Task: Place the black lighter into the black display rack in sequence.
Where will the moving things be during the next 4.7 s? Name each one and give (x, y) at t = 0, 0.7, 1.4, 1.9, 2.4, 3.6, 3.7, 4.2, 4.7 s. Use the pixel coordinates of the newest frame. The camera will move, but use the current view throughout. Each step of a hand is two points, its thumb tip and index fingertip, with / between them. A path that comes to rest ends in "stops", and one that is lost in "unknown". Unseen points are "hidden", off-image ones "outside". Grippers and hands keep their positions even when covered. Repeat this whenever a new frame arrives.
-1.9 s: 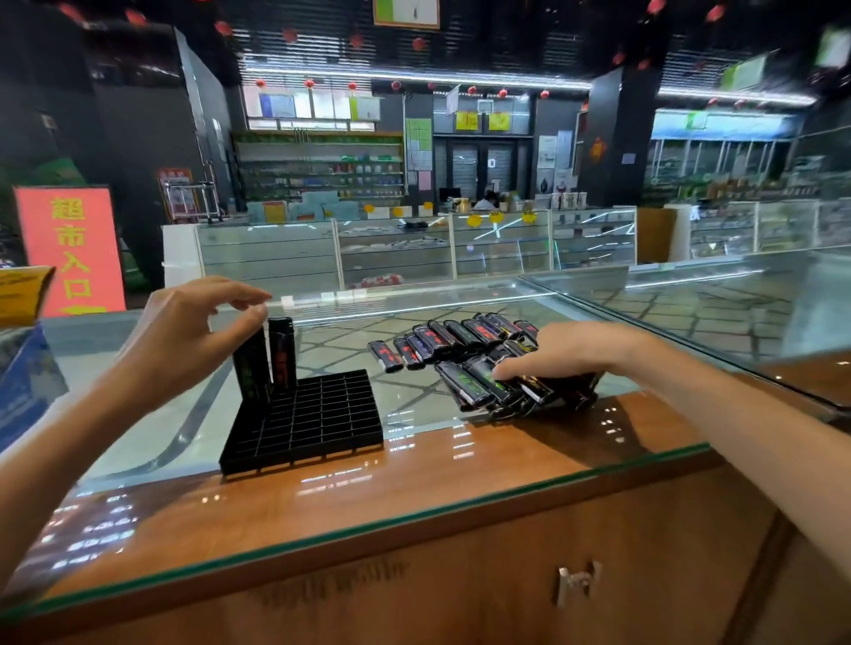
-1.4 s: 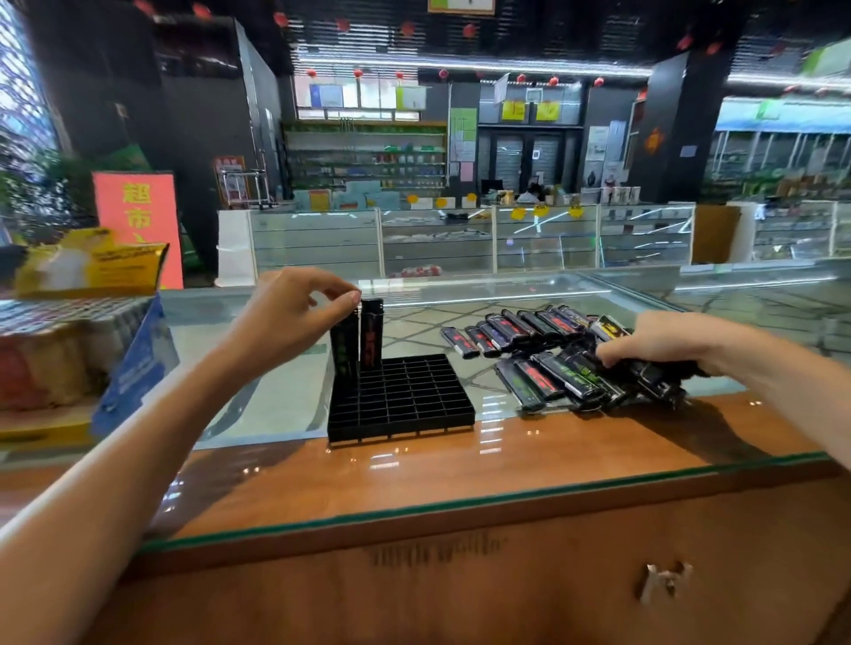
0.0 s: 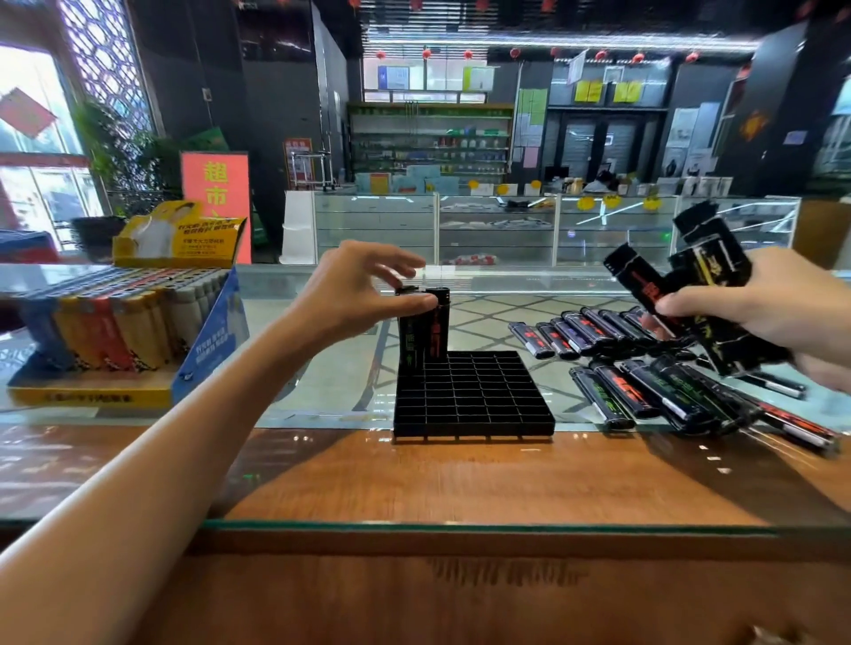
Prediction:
black lighter with red lettering: (645, 286) (573, 288) (540, 287) (470, 295) (472, 312) (472, 321) (458, 305) (436, 330) (437, 333)
black lighter with yellow lettering: (725, 339) (634, 341) (595, 340) (513, 343) (521, 359) (514, 373) (521, 354) (544, 342) (534, 360)
black lighter with yellow lettering: hidden hidden hidden (501, 291) (508, 301) (526, 307) (540, 298) (575, 294) (562, 302)
black lighter with yellow lettering: (711, 255) (635, 258) (600, 265) (529, 274) (538, 285) (543, 275) (560, 266) (595, 265) (578, 276)
left hand: (438, 300)/(428, 268) (428, 305)/(428, 279) (421, 309)/(420, 287) (461, 273)/(470, 242) (450, 274)/(464, 264) (461, 281)/(468, 268) (447, 272)/(451, 252) (452, 291)/(452, 273) (445, 297)/(448, 279)
right hand: (648, 309)/(655, 305) (586, 315)/(590, 308) (555, 311)/(553, 306) (478, 317)/(462, 316) (485, 331)/(462, 321) (479, 332)/(488, 326) (491, 316)/(498, 315) (521, 296)/(525, 302) (513, 313)/(522, 317)

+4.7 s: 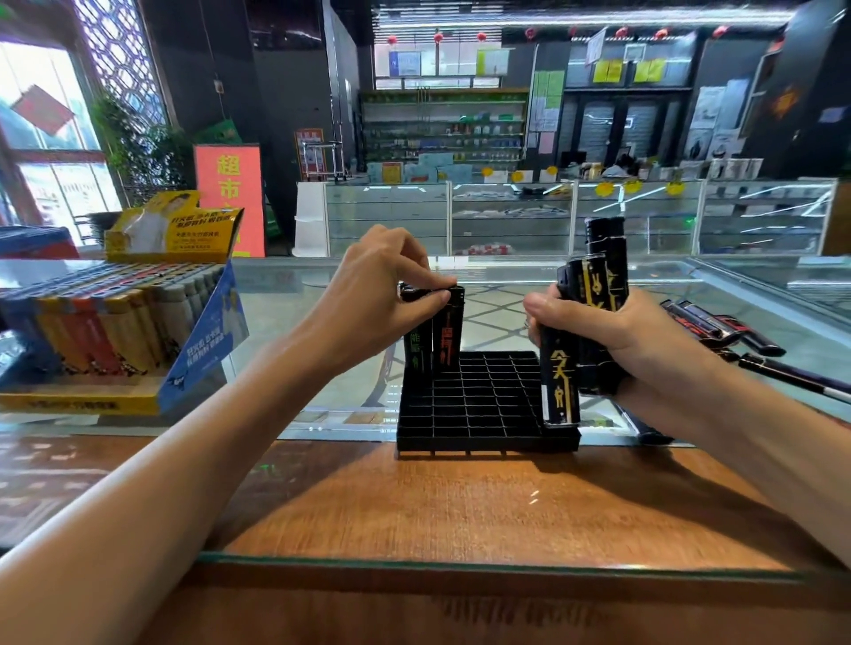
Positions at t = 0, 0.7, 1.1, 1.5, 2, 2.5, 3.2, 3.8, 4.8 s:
black lighter with yellow lettering: (558, 370) (492, 306) (450, 284) (436, 276) (484, 309) (475, 320) stops
black lighter with yellow lettering: (590, 301) (584, 285) (585, 294) (587, 296) (604, 290) (602, 292) (573, 315) (540, 280) (531, 331)
black lighter with yellow lettering: (610, 270) (613, 250) (605, 262) (607, 266) (630, 259) (626, 262) (588, 283) (591, 279) (623, 261)
left hand: (455, 294)/(458, 273) (499, 322)/(501, 293) (455, 297)/(456, 277) (438, 267)/(435, 240) (505, 285)/(521, 252) (491, 291)/(508, 258) (504, 251)/(505, 224) (513, 270)/(506, 256) (534, 311)/(536, 301)
right hand: (533, 313)/(543, 317) (547, 264)/(524, 289) (530, 302)/(531, 298) (528, 311)/(538, 307) (545, 305)/(553, 299) (542, 307)/(553, 301) (511, 335)/(540, 342) (517, 304)/(555, 341) (542, 303)/(536, 304)

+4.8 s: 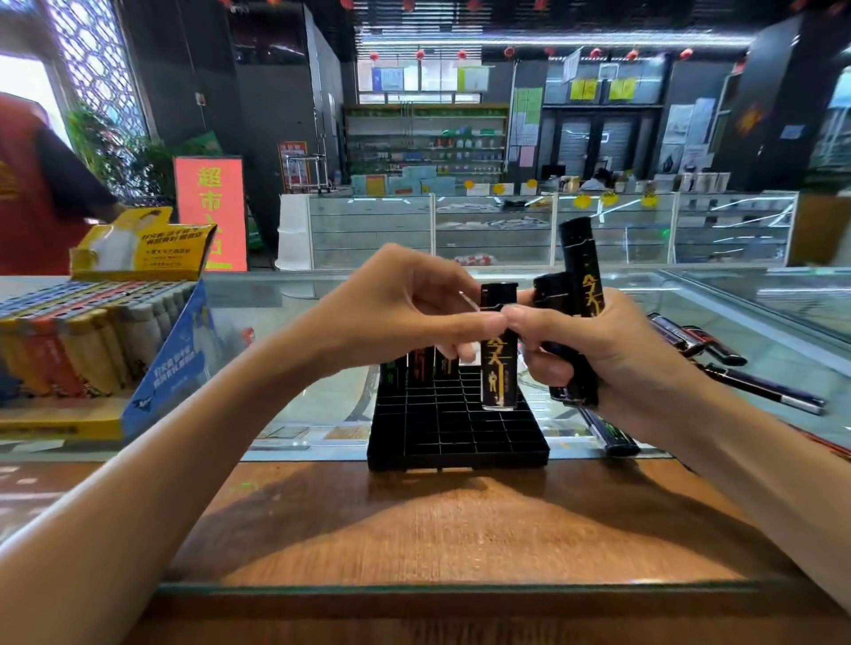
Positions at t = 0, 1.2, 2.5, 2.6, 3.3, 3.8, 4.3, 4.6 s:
black lighter with yellow lettering: (499, 347) (447, 346) hidden hidden (449, 355) stops
black lighter with purple lettering: hidden hidden (493, 372) (491, 375) (491, 350) (492, 338) (479, 329) (481, 332)
black lighter with yellow lettering: (584, 279) (570, 301) (541, 326) (538, 327) (549, 319) (558, 311) (617, 285) (614, 291)
black lighter with red lettering: hidden hidden (539, 400) (538, 401) (539, 386) (545, 371) (603, 350) (603, 356)
left hand: (500, 329)/(503, 318) (456, 323)/(449, 296) (479, 313)/(486, 305) (484, 314)/(488, 308) (476, 316)/(491, 300) (472, 300)/(477, 275) (488, 288)/(498, 269) (487, 296)/(499, 278)
right hand: (508, 321)/(504, 320) (499, 329)/(528, 345) (485, 367)/(447, 362) (482, 367)/(445, 361) (497, 337)/(451, 345) (499, 331)/(481, 343) (556, 299)/(549, 304) (551, 309)/(545, 312)

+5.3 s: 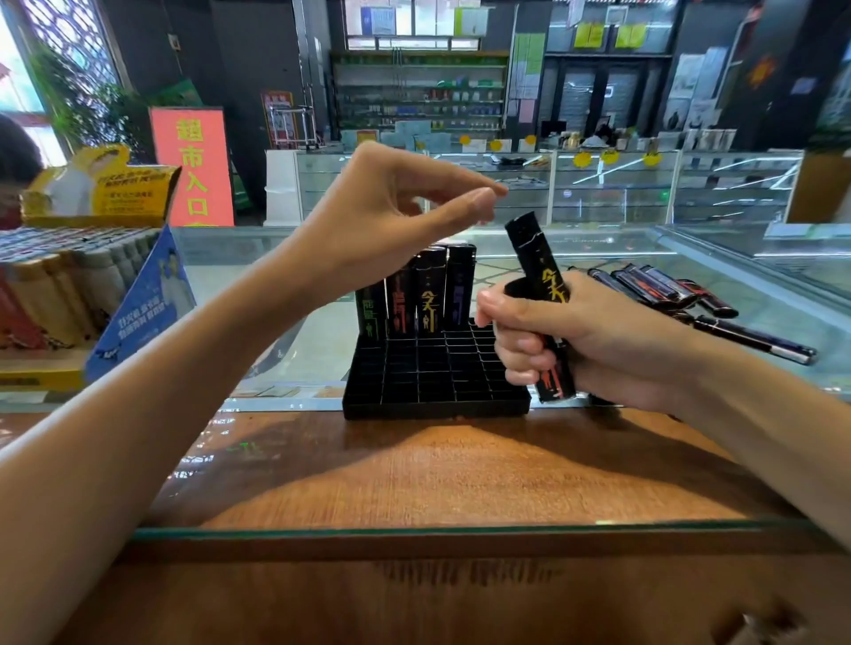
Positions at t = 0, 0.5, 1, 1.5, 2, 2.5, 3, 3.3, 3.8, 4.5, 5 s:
black lighter with yellow lettering: (541, 273) (518, 267) (511, 275) (505, 266) (418, 259) (425, 301) (428, 306) stops
black lighter with red lettering: (547, 352) (541, 348) (542, 348) (542, 322) (559, 312) (559, 308) (528, 333) (516, 329) (521, 275) (486, 314) (492, 314)
left hand: (492, 199)/(502, 183) (493, 240)/(499, 227) (501, 232)/(497, 233) (475, 224)/(489, 197) (422, 231)/(434, 188) (442, 269)/(450, 235) (433, 262)/(448, 241) (429, 260)/(447, 237) (426, 259)/(447, 238) (475, 242)/(495, 217) (475, 262)/(487, 233)
right hand: (478, 301)/(481, 329) (470, 302)/(478, 331) (470, 300)/(488, 329) (497, 255)/(503, 299) (518, 263)/(493, 272) (524, 269)/(496, 271) (501, 329)/(454, 309) (498, 311)/(439, 289) (521, 283)/(456, 260) (491, 335)/(446, 306) (484, 323)/(472, 303)

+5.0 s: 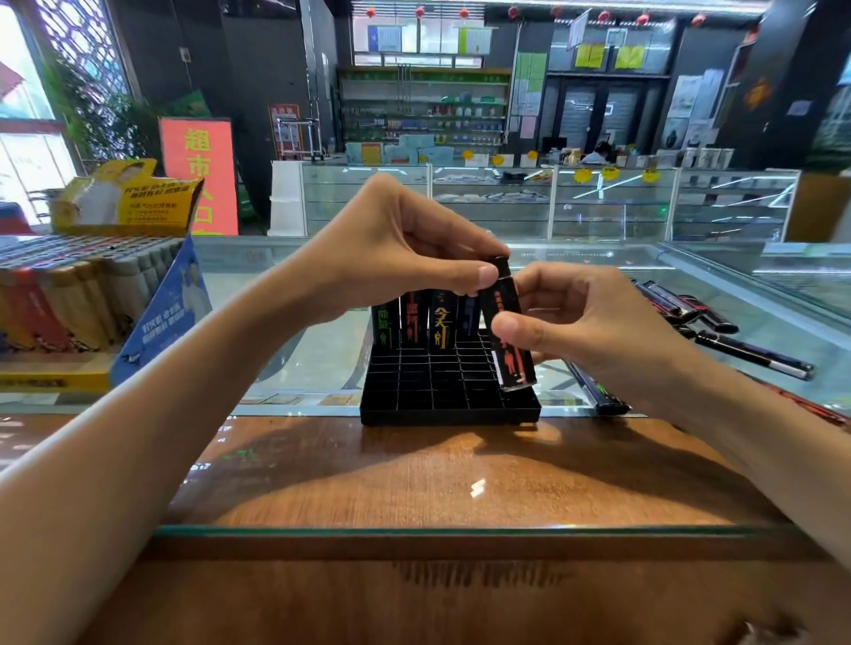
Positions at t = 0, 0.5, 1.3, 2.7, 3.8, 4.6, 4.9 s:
black lighter with red lettering: (507, 326) (463, 307) (437, 297) (421, 320) (417, 322) stops
bunch of black lighters: hidden hidden hidden (699, 377) (691, 350) (533, 238) (545, 255)
left hand: (491, 277)/(501, 249) (460, 264)/(469, 241) (433, 271)/(450, 223) (429, 276)/(435, 262) (435, 266)/(439, 253) (475, 261)/(484, 213) (467, 271)/(484, 231)
right hand: (500, 334)/(487, 315) (519, 305)/(494, 294) (560, 277)/(532, 273) (620, 350)/(724, 382) (650, 360)/(710, 371) (484, 287)/(467, 270) (502, 294)/(472, 280)

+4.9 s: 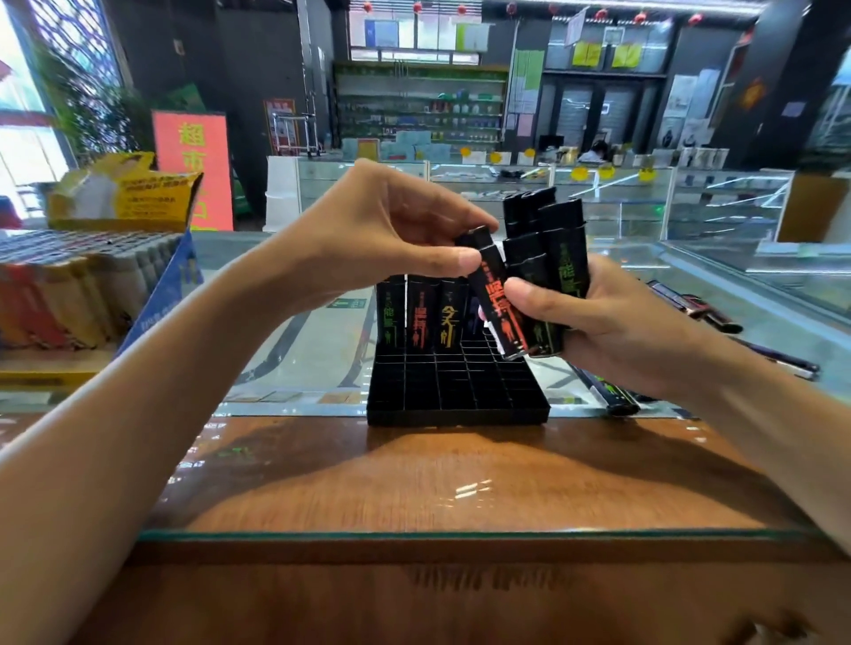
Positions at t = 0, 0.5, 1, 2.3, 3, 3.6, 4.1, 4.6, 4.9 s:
black lighter with red lettering: (495, 294) (489, 295) (497, 308) (420, 319) stops
black lighter with green lettering: (535, 295) (538, 305) (543, 307) (557, 309) (516, 299) (503, 290) (479, 276) (474, 255) (423, 273)
bunch of black lighters: (556, 253) (560, 262) (559, 263) (553, 273) (552, 275) (556, 277) (593, 249) (612, 250) (620, 245)
left hand: (476, 268)/(493, 227) (477, 248)/(498, 226) (487, 254)/(498, 236) (448, 272)/(443, 250) (482, 246)/(494, 228) (469, 258)/(493, 218) (453, 243)/(470, 216) (461, 227)/(466, 167) (423, 231)/(434, 200)
right hand: (511, 292)/(480, 277) (511, 307)/(485, 301) (500, 333)/(511, 320) (517, 290)/(512, 294) (520, 280)/(491, 296) (510, 305)/(493, 304) (543, 269)/(529, 284) (561, 243)/(583, 273) (569, 239)/(587, 264)

